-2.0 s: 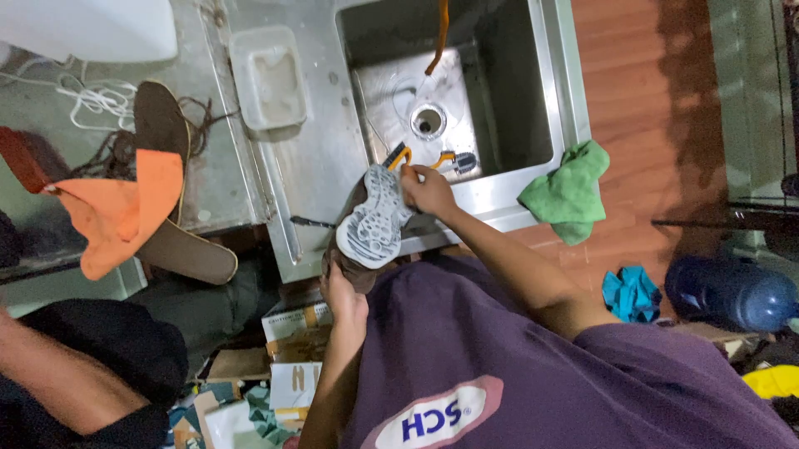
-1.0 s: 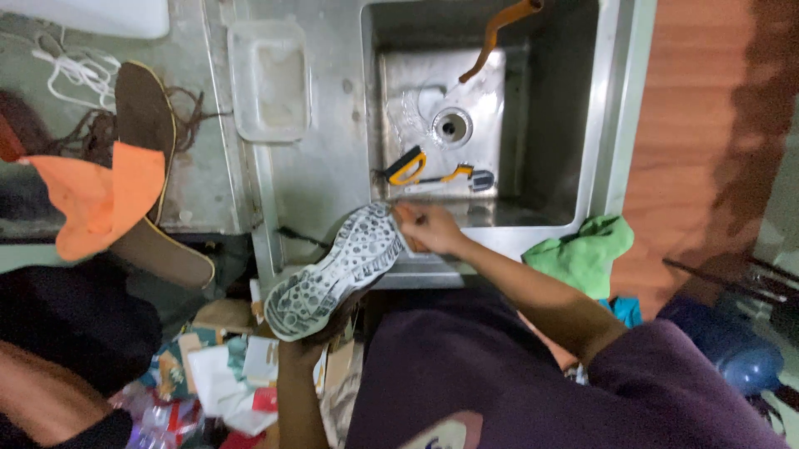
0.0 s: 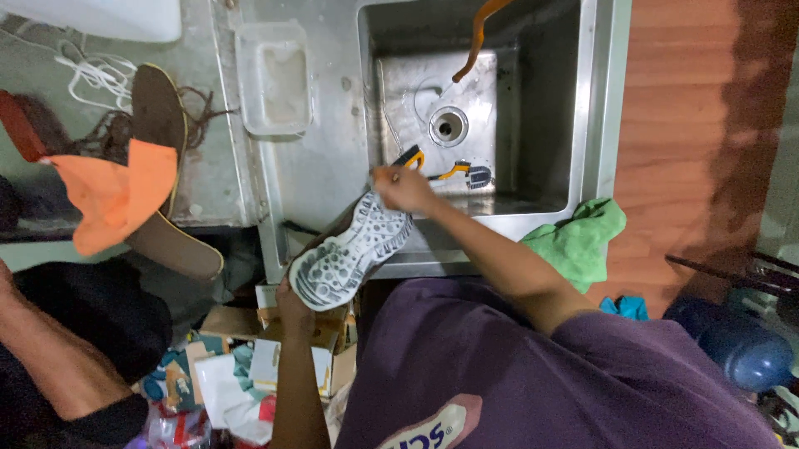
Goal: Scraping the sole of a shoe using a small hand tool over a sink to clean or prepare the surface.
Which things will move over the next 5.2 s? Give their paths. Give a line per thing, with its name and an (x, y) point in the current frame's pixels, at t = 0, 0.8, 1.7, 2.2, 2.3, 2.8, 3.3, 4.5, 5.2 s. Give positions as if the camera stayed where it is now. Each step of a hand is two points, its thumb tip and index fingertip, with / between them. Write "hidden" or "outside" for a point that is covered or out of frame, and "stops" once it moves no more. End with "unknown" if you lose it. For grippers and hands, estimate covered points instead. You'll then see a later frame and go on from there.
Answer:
brown boot with black sole: (348, 253) (338, 248) (339, 234) (345, 238) (344, 238) (346, 240) (349, 262) (377, 230) (431, 117)
wooden block scrub brush: (381, 182) (369, 260) (372, 259) (365, 219) (361, 189) (389, 227) (375, 261) hidden hidden
orange rubber hose: (478, 35) (478, 35) (478, 35) (478, 35) (478, 35) (478, 35) (478, 35) (478, 35) (565, 54)
left hand: (305, 264)/(303, 258) (308, 250)/(305, 243) (323, 229)/(317, 225) (328, 237)/(318, 228) (321, 231)/(313, 223) (309, 249)/(297, 257) (308, 271)/(317, 263) (337, 261)/(349, 242) (454, 139)/(435, 132)
right hand: (368, 185)/(375, 178) (358, 246)/(364, 227) (365, 266)/(360, 222) (343, 203)/(350, 183) (345, 183)/(342, 162) (378, 218)/(382, 220) (357, 257)/(373, 233) (439, 115)/(426, 82) (517, 170)/(516, 179)

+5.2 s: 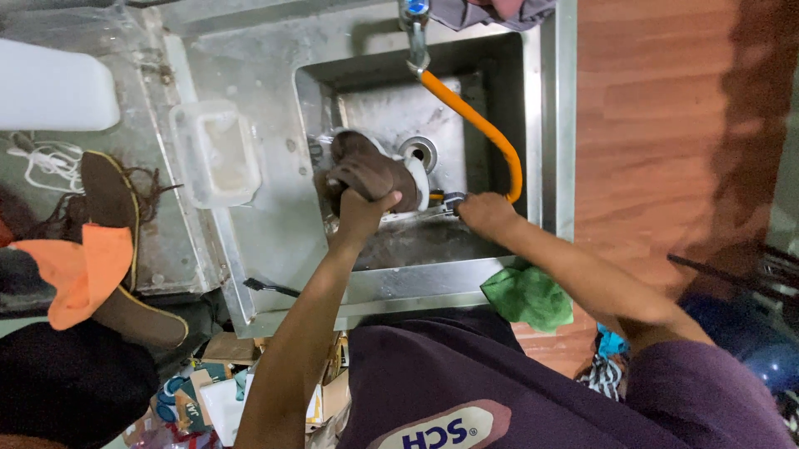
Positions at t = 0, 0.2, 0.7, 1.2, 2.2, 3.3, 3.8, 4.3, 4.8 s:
brown boot with black sole: (375, 175) (381, 161) (392, 156) (407, 177) (435, 231) (390, 199) (375, 188) (355, 199) (363, 218)
orange rubber hose: (484, 127) (505, 138) (506, 133) (508, 128) (511, 107) (502, 129) (495, 129) (487, 133) (502, 135)
left hand: (398, 197)/(383, 186) (407, 186)/(392, 173) (416, 197)/(400, 188) (416, 228)/(399, 195) (425, 291)/(422, 272) (377, 188)/(361, 186) (342, 188)/(349, 180) (292, 218)/(306, 204) (314, 223)/(322, 212)
right hand: (474, 213)/(475, 221) (477, 222)/(478, 230) (473, 206)/(473, 214) (466, 200)/(466, 205) (472, 169)/(472, 174) (449, 206)/(452, 211) (461, 209)/(464, 215) (465, 207)/(465, 210) (446, 217)/(448, 221)

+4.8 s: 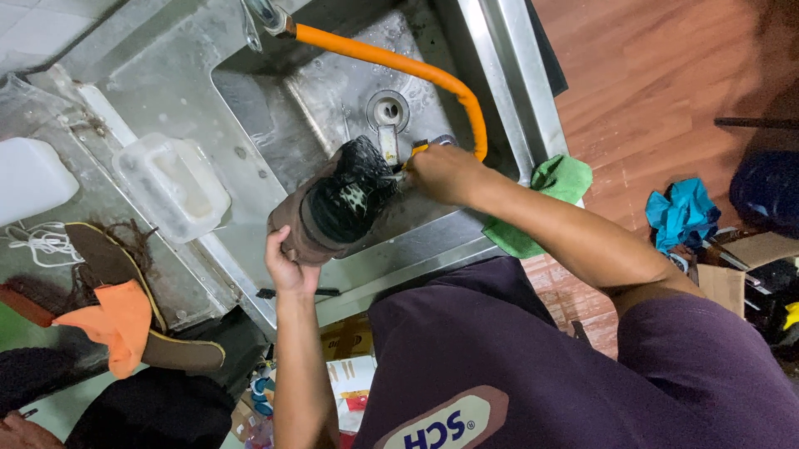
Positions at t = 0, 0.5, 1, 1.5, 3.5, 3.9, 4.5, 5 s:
brown boot with black sole: (335, 203) (344, 199) (333, 215) (333, 250) (336, 303) (335, 303) (331, 303) (338, 306)
orange rubber hose: (418, 70) (414, 79) (416, 59) (383, 65) (326, 39) stops
slim yellow wire brush: (419, 148) (419, 148) (419, 148) (419, 148) (419, 148) (412, 167) (409, 139) (358, 80)
left hand: (284, 225)/(291, 211) (309, 216)/(313, 199) (264, 262)/(275, 239) (251, 268)/(260, 245) (317, 406)/(295, 387) (299, 368)/(287, 352) (291, 368)/(290, 349) (298, 374)/(300, 356)
right hand: (412, 175)/(419, 179) (397, 197)/(398, 197) (429, 151)/(432, 157) (413, 131)/(412, 130) (342, 86)/(353, 74) (398, 153)/(409, 164) (398, 146)/(410, 149) (350, 76)/(350, 80)

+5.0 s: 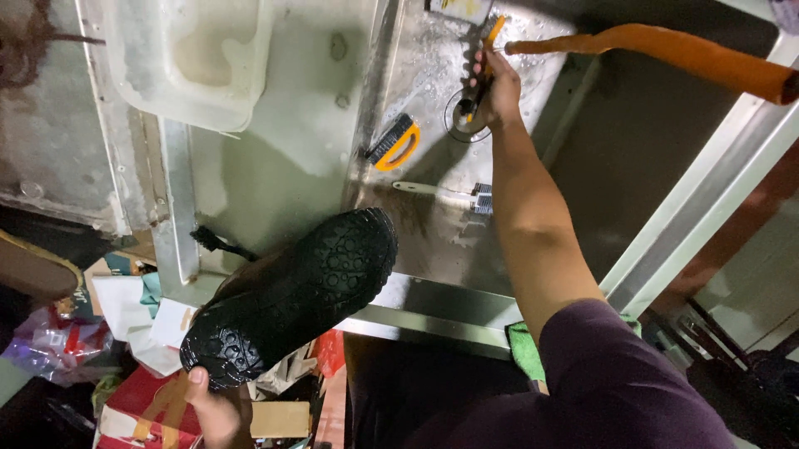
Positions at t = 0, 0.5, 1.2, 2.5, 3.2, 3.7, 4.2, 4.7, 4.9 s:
brown boot with black sole: (292, 297) (295, 288) (291, 281) (230, 331) (238, 320) (267, 312) (291, 305) (295, 316) (290, 338)
slim yellow wire brush: (484, 60) (501, 95) (526, 147) (439, 203) (188, 49) (285, 300) (342, 404) (359, 379) (358, 341)
left hand: (199, 371)/(202, 332) (209, 363)/(211, 328) (207, 351)/(212, 302) (165, 374)/(174, 297) (178, 357)/(185, 283) (197, 351)/(203, 295) (225, 362)/(209, 306) (230, 375)/(218, 323) (248, 398)/(227, 344)
right hand: (487, 51)/(482, 55) (505, 79)/(496, 83) (518, 114)/(513, 149) (439, 197)/(455, 195) (249, 66)/(263, 76) (308, 283)/(337, 248) (347, 379)/(352, 344) (361, 360)/(365, 326) (362, 330)/(368, 302)

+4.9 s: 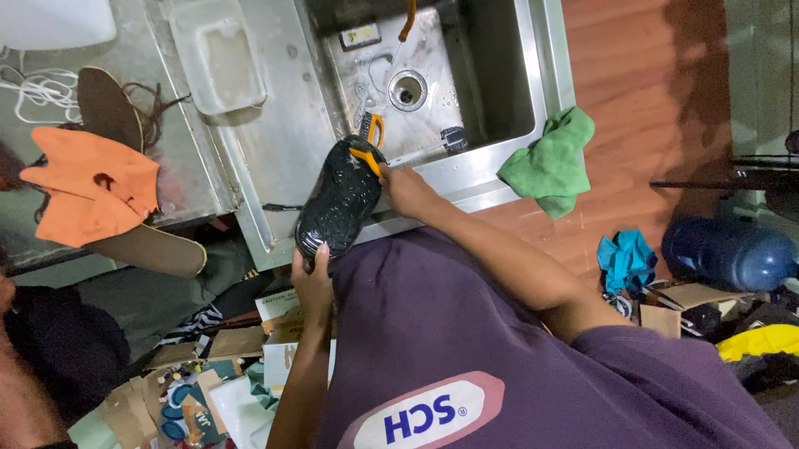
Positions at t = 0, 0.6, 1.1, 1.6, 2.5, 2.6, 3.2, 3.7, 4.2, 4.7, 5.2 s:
slim yellow wire brush: (372, 163) (375, 170) (391, 164) (381, 161) (382, 155) (392, 161) (392, 162) (379, 155) (370, 166) (366, 164) (376, 163)
left hand: (328, 238)/(306, 233) (336, 237)/(304, 236) (308, 225)/(289, 229) (298, 222)/(281, 229) (291, 214)/(273, 223) (292, 215)/(273, 223) (295, 211)/(274, 217) (304, 221)/(286, 220) (313, 228)/(300, 224) (329, 226)/(307, 223) (331, 225)/(305, 226)
right hand: (382, 184)/(382, 175) (383, 191)/(381, 183) (399, 172)/(391, 164) (396, 171)/(384, 160) (403, 165)/(389, 154) (407, 167)/(394, 154) (400, 172)/(391, 160) (386, 165)/(383, 158) (377, 176)/(379, 176) (372, 185)/(374, 176) (382, 182)/(384, 173)

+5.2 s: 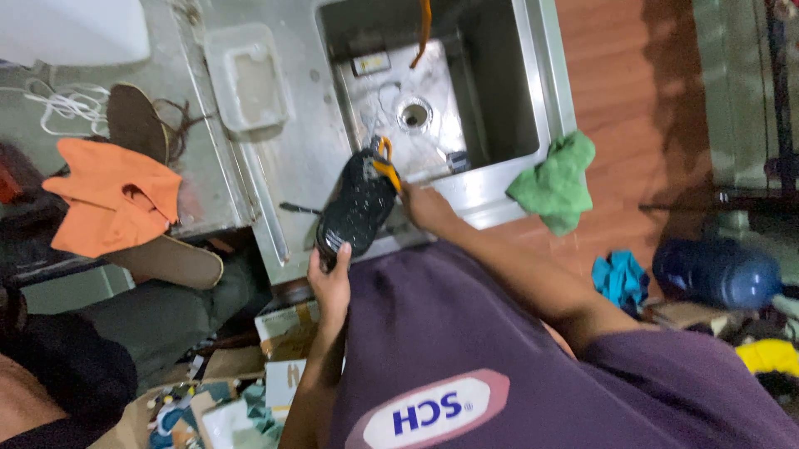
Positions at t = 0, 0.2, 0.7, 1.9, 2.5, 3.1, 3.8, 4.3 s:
brown boot with black sole: (356, 207) (360, 204) (357, 205) (341, 217) (336, 218) (335, 214) (338, 213) (342, 209)
slim yellow wire brush: (393, 178) (390, 182) (394, 172) (402, 192) (387, 177) (386, 176) (390, 173) (444, 137)
left hand: (352, 236)/(322, 238) (350, 238)/(322, 238) (348, 240)/(321, 240) (306, 246)/(289, 253) (303, 249)/(289, 253) (304, 243)/(286, 250) (303, 241)/(286, 249) (305, 237)/(290, 244)
right hand: (399, 196)/(400, 188) (394, 202)/(396, 195) (400, 192)/(402, 184) (408, 208)/(409, 203) (395, 194)/(396, 188) (401, 198)/(399, 187) (402, 194)/(403, 188) (454, 142)/(451, 142)

